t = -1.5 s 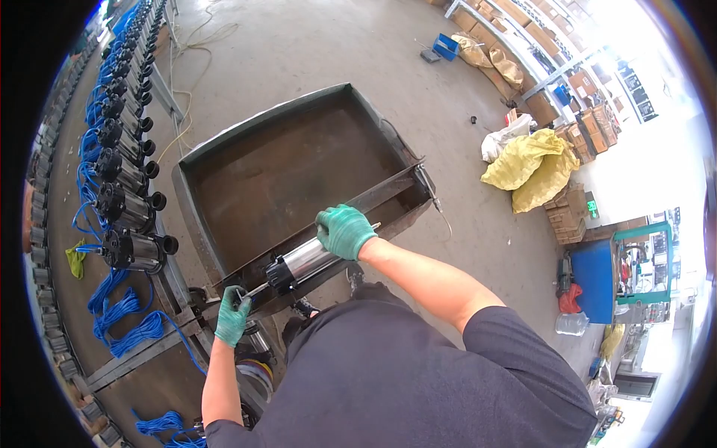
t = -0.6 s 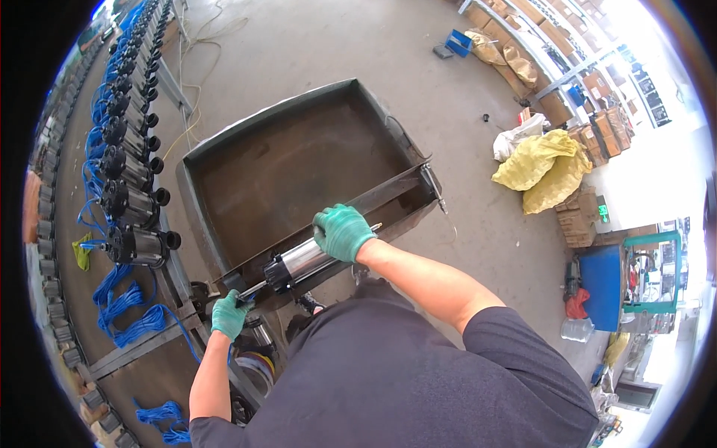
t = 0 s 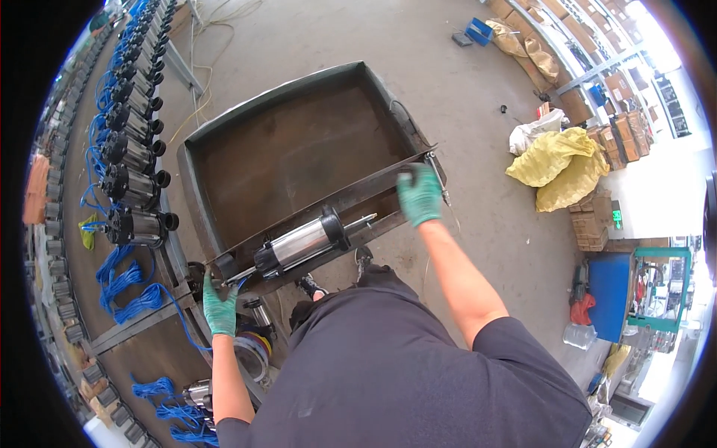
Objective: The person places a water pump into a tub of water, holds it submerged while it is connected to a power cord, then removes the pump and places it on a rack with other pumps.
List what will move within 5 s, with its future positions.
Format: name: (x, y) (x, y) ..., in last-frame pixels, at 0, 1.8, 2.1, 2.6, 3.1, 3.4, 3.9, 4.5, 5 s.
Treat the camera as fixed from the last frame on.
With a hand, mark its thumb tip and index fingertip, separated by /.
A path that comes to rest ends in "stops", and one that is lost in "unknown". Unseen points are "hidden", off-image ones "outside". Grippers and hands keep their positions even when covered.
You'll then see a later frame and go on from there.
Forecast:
steel and black water pump: (300, 243) (316, 248) (314, 248) (311, 247) (307, 242) (307, 242) (307, 242) (302, 241) (319, 167)
metal ratchet wrench: (438, 177) (240, 307) (240, 306) (237, 304) (287, 248) (414, 194) (442, 175) (424, 177) (424, 177)
metal tube fitting: (239, 277) (257, 278) (259, 277) (257, 274) (236, 277) (236, 277) (236, 277) (240, 273) (262, 191)
left hand: (233, 288)/(210, 268) (218, 271)/(230, 282) (222, 269)/(234, 280) (221, 271)/(232, 279) (240, 211)/(247, 207) (291, 216)/(285, 205) (225, 305)/(216, 307) (201, 310)/(198, 306) (231, 230)/(227, 238)
right hand: (402, 176)/(410, 165) (316, 219)/(315, 218) (316, 220)/(314, 218) (316, 222)/(314, 219) (316, 259)/(311, 237) (416, 224)/(427, 219) (441, 192)/(450, 184) (337, 208)/(334, 205) (343, 143)/(344, 134)

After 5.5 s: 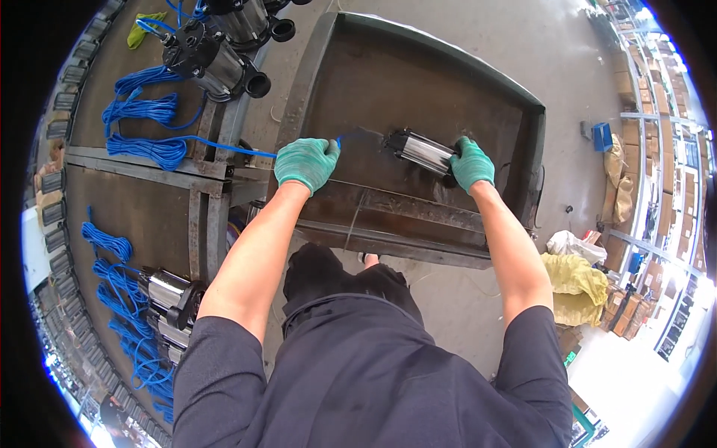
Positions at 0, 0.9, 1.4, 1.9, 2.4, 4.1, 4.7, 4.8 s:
metal tube fitting: (370, 133) (354, 131) stops
left hand: (335, 142)/(324, 156) (325, 139)/(311, 155) stops
right hand: (454, 156)/(458, 147) (506, 192)/(508, 190) (502, 189)/(502, 195) stops

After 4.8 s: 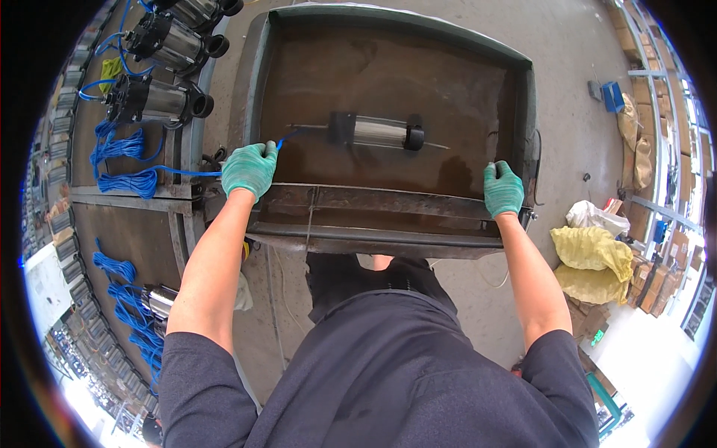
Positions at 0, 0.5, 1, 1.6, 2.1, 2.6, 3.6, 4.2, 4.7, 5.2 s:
steel and black water pump: (378, 131) (378, 131) (376, 131) (366, 133) (347, 218) (348, 240) (351, 229) stops
metal tube fitting: (308, 127) (308, 127) (309, 126) (297, 129) (244, 194) (259, 229) (280, 212) (274, 213) stops
left hand: (272, 141)/(264, 158) (277, 140)/(270, 159) (283, 140)/(273, 155) (269, 133)/(262, 142) (152, 199)/(153, 207) (187, 259)/(188, 266) (259, 197)/(263, 207) (259, 209)/(263, 205) (257, 210)/(262, 205) (253, 211)/(256, 212)
right hand: (490, 164)/(493, 170) (467, 156)/(477, 152) (415, 134)/(432, 123) (423, 127)/(441, 106) (452, 192)/(464, 176) (409, 231)/(424, 214) (391, 213)/(399, 206) stops

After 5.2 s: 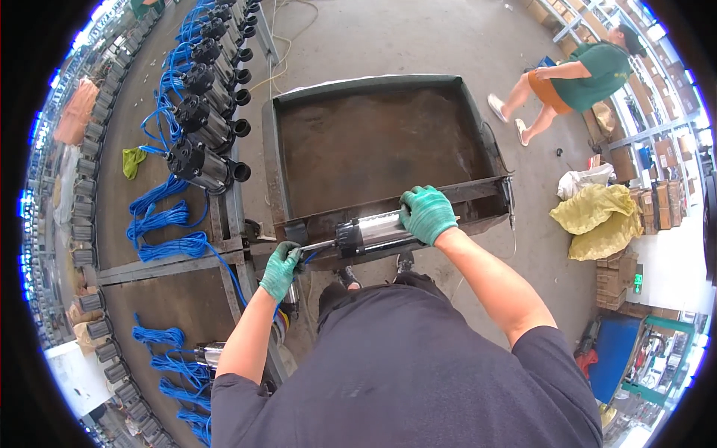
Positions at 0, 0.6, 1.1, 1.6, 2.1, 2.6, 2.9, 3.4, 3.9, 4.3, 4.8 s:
steel and black water pump: (379, 231) (379, 231) (382, 231) (382, 229) (377, 229) (377, 228) (376, 229) (382, 226) (378, 229) (378, 230) (449, 211)
metal tube fitting: (316, 246) (308, 242) (286, 233) stops
metal tube fitting: hidden hidden hidden (434, 224) (430, 225) (427, 223) (430, 224) (437, 221) (434, 221) (498, 195) hidden
bundled blue power cord: (174, 248) (174, 248) (174, 248) (174, 248) (174, 248) (174, 248) (174, 248) (174, 248) (174, 248) (181, 247) (198, 254)
left hand: (299, 247)/(300, 249) (288, 234)/(284, 253) (317, 242)/(310, 235) (351, 255)/(332, 233) (346, 256)/(327, 233) (346, 255)/(329, 231) (347, 255)/(329, 232) (351, 255)/(335, 231) (284, 274)/(275, 273) (304, 254)/(303, 255) (380, 229)/(383, 219)
right hand: (405, 207)/(409, 205) (406, 207)/(408, 204) (413, 186)/(414, 184) (441, 230)/(445, 230) (429, 215)/(437, 232) (439, 228)/(441, 223) (436, 218)/(437, 229) (447, 231)/(430, 202) (441, 213)/(435, 210) (505, 197)/(504, 196) (475, 200)/(478, 197)

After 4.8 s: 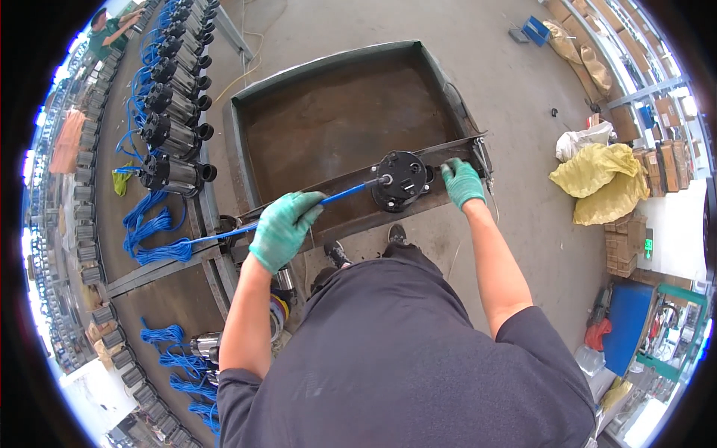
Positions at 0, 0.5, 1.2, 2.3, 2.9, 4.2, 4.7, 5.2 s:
steel and black water pump: (401, 181) (400, 182) (391, 186) (397, 186) (239, 280) (199, 312) stops
bundled blue power cord: (164, 253) (162, 249) (163, 246) (147, 258) (151, 267) (171, 251) (160, 293) (171, 287)
left hand: (316, 209)/(318, 198) (327, 198)/(328, 187) (290, 202)/(287, 197) (296, 201)/(290, 191) (174, 289)/(171, 290) (185, 258)/(179, 237) (165, 303)/(166, 288) (185, 297)/(175, 273)
right hand: (444, 166)/(448, 163) (432, 179)/(436, 178) (425, 178)/(431, 172) (419, 184)/(419, 174) (264, 263)/(271, 251) (374, 207)/(373, 208) (402, 200)/(399, 202) (429, 215)/(428, 218)

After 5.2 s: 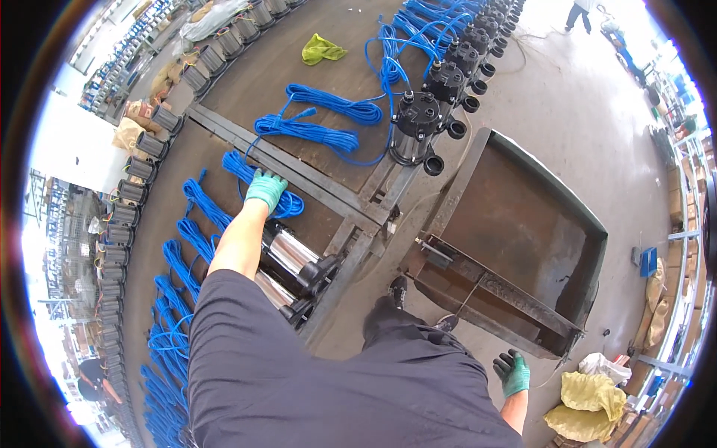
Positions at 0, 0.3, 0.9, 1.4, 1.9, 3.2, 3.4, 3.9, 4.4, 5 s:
steel and black water pump: (414, 129) (414, 129) (414, 129) (414, 129) (430, 162) (484, 303) (487, 302) (476, 294) (471, 289) (470, 287)
bundled blue power cord: (263, 186) (249, 178) (234, 201) (232, 195) stops
bundled blue power cord: (307, 132) (303, 133) (301, 147) (295, 143) stops
left hand: (269, 210)/(282, 180) (252, 187)/(261, 174) (241, 204)/(247, 197) (388, 92)/(387, 93) (430, 105)/(422, 142) (358, 248)/(368, 257) (360, 264)/(369, 276) (458, 300)/(448, 279) (462, 299)/(447, 276) (456, 295)/(445, 275)
right hand: (518, 352)/(510, 349) (516, 342)/(508, 340) (514, 331)/(505, 329) (507, 344)/(500, 341) (501, 356)/(494, 351) (528, 315)/(534, 306) (529, 315)/(537, 306) (554, 356)/(560, 360) (558, 351)/(563, 349) (569, 362)/(567, 356)

